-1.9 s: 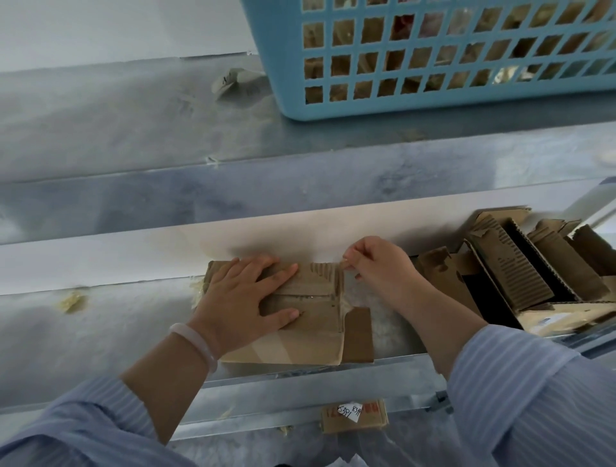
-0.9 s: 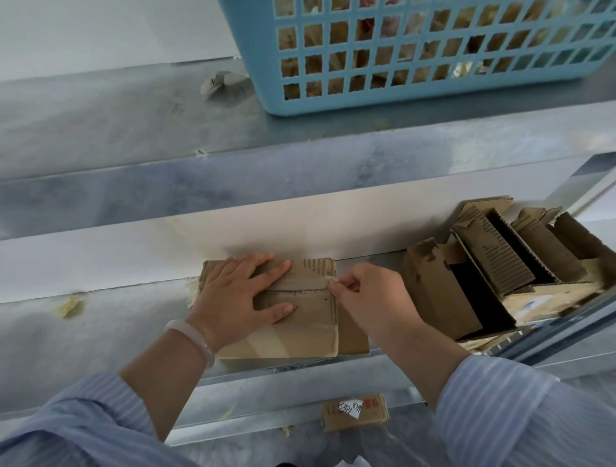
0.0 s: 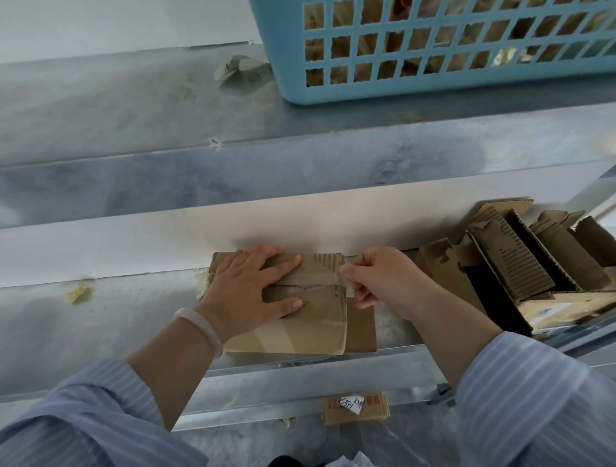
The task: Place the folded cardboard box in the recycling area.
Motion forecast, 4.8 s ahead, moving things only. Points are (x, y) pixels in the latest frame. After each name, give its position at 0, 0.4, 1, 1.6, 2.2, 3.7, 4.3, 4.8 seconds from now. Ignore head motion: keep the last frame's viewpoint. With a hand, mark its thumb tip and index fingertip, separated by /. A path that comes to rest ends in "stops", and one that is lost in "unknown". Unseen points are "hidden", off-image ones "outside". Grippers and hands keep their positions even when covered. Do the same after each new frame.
crumpled strip of yellowish packing tape: (344, 277) (335, 273) (294, 262) (280, 269) (291, 283) (225, 284) (195, 287) (207, 300)
left hand: (299, 298)/(301, 253) (299, 300)/(301, 254) (294, 270)/(300, 263) (278, 272)/(276, 259) (296, 281)/(287, 284) (227, 284)/(228, 283) (197, 287)/(202, 295) (202, 295)/(208, 293)
right hand: (341, 268)/(345, 279) (334, 254)/(337, 261) (292, 271)/(301, 264) (304, 289)/(302, 280) stops

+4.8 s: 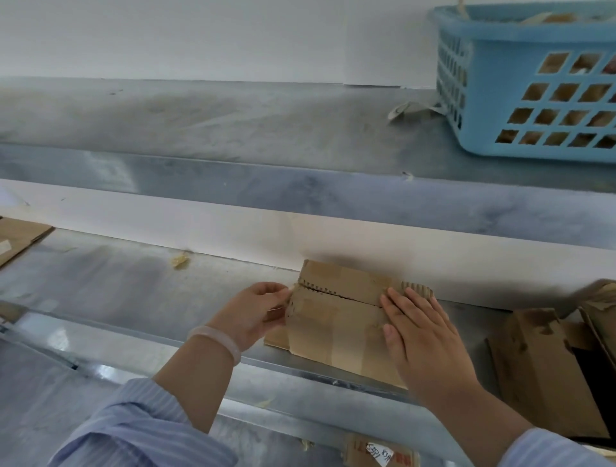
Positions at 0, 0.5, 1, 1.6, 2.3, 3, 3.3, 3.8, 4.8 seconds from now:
brown cardboard box with handwritten label and yellow sticker: (356, 321) (356, 314) (344, 311) (340, 312) (349, 316) (364, 321) (364, 327) (365, 348) (340, 344)
crumpled strip of yellowish packing tape: (289, 299) (296, 301) (304, 301) (250, 289) (198, 277) stops
left hand: (290, 293)/(293, 292) (295, 303)/(289, 303) (293, 299)/(300, 299) (258, 285)/(253, 287) (297, 289)/(303, 283) (348, 330)/(319, 268) (330, 318)/(321, 270) (266, 359)/(300, 343) (333, 360)/(333, 317)
right hand: (386, 321)/(385, 306) (336, 313)/(340, 286) (331, 310)/(333, 281) (331, 311)/(335, 283) (420, 320)/(441, 313) (388, 343)/(432, 342) (395, 340)/(439, 284) (445, 370)/(446, 358) (363, 359)/(380, 313)

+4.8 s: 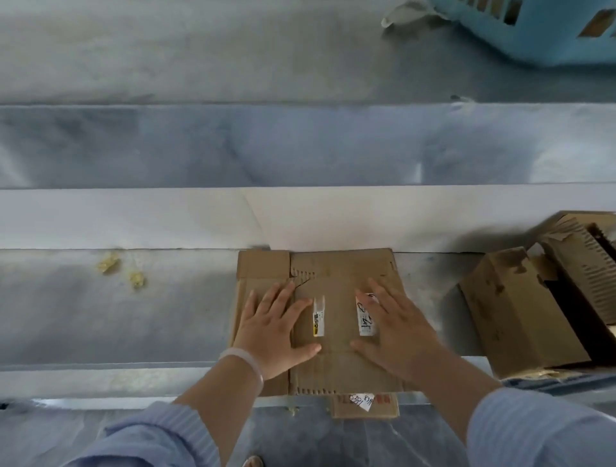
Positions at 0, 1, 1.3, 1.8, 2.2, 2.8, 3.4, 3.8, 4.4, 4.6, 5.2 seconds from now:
brown cardboard box with handwritten label and yellow sticker: (322, 323) (326, 332) (330, 339) (329, 339) (309, 318) (308, 309) (310, 307) (310, 316) (285, 346) (236, 343) outside
left hand: (319, 342)/(309, 295) (314, 348)/(300, 321) (319, 343)/(307, 287) (323, 331)/(304, 275) (292, 318)/(278, 284) (298, 338)/(279, 292) (296, 333)/(275, 278) (274, 322)/(258, 289) (215, 377)/(191, 343) (145, 384)/(122, 350) outside
right hand: (350, 334)/(359, 281) (348, 358)/(355, 321) (338, 320)/(344, 280) (336, 315)/(339, 271) (340, 321)/(341, 283) (320, 337)/(329, 293) (333, 319)/(343, 273) (362, 317)/(368, 282) (349, 357)/(362, 312) (299, 359)/(316, 309) outside

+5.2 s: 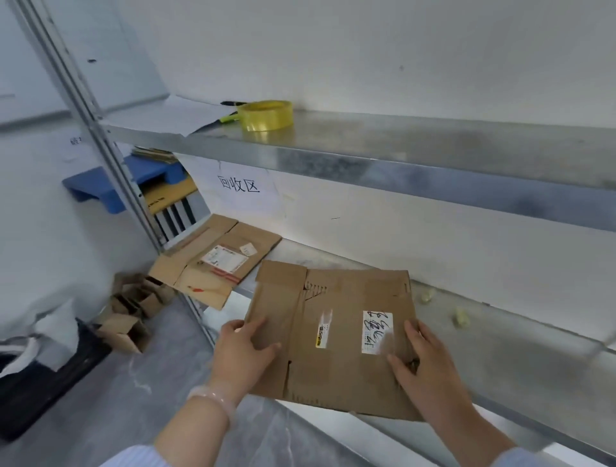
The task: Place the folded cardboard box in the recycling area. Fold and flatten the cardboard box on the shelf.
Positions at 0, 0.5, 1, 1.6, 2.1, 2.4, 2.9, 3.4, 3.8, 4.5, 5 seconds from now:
brown cardboard box with handwritten label and yellow sticker: (331, 337) (256, 290) (223, 265) (227, 263) (231, 254) (231, 254) hidden hidden hidden hidden hidden
left hand: (278, 339)/(261, 313) (211, 285)/(197, 269) (181, 252)/(178, 240) (195, 256)/(196, 236) (251, 267)/(268, 250) (341, 326)/(366, 305) outside outside outside outside outside
right hand: (390, 356)/(407, 321) (289, 288)/(307, 265) (240, 271)/(265, 254) (232, 272)/(257, 255) (268, 281)/(302, 279) (355, 361)/(419, 347) unknown

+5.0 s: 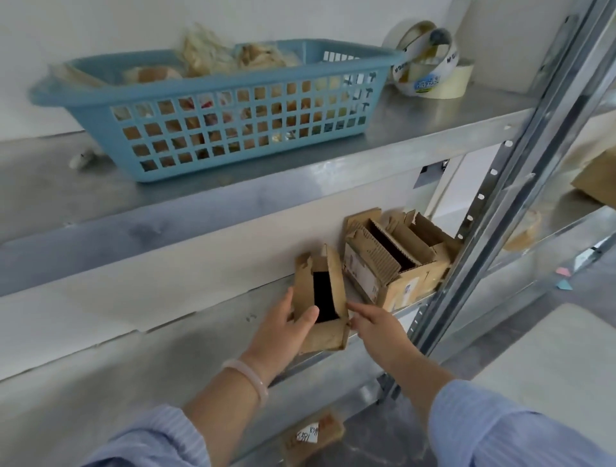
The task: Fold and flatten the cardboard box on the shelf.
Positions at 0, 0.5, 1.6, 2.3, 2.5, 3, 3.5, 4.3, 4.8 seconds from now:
small cardboard box with white shipping label: (321, 300) (281, 306) (254, 329) stops
left hand: (319, 305)/(293, 282) (287, 312)/(264, 290) (229, 354)/(214, 331) (222, 358)/(225, 366) (209, 357)/(214, 359) (200, 353)/(202, 363) (192, 342)/(198, 350) (194, 323)/(193, 328) (192, 314)/(193, 314)
right hand: (358, 313)/(347, 297) (309, 311)/(299, 296) (270, 341)/(261, 312) (236, 339)/(236, 324) (237, 339)/(229, 320) (236, 338)/(228, 324) (235, 340)/(227, 326) (233, 335)/(229, 326) (234, 335)/(229, 325)

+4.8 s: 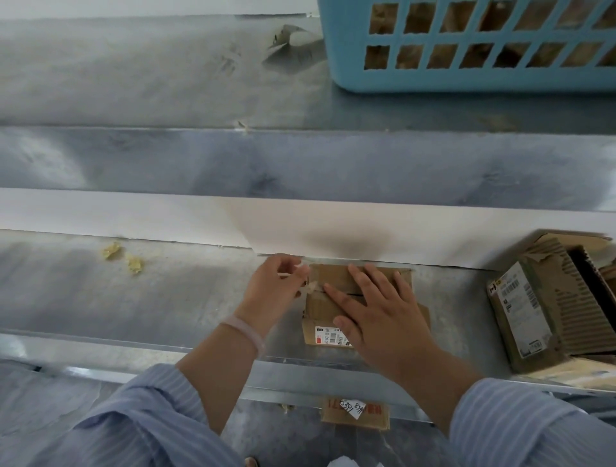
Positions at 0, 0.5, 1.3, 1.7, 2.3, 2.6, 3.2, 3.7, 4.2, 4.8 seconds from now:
small cardboard box with white shipping label: (358, 305) (356, 311) (355, 311) (354, 312) (354, 310) (360, 309) (365, 310) (363, 310) (362, 313) (362, 319)
left hand: (306, 264)/(306, 264) (304, 268)/(310, 274) (295, 277)/(298, 284) (309, 290)/(303, 290) (353, 304)/(346, 268) (366, 309)/(359, 272) (372, 313)/(368, 276) (370, 313)/(368, 279) (365, 315)/(359, 293) (365, 329)/(369, 289)
right hand: (339, 309)/(335, 292) (338, 323)/(338, 286) (337, 319)/(341, 288) (333, 319)/(340, 290) (367, 303)/(352, 273) (421, 317)/(407, 301) (411, 331)/(411, 336) (422, 300)/(423, 304) (407, 297)/(412, 287) (404, 285)/(402, 291)

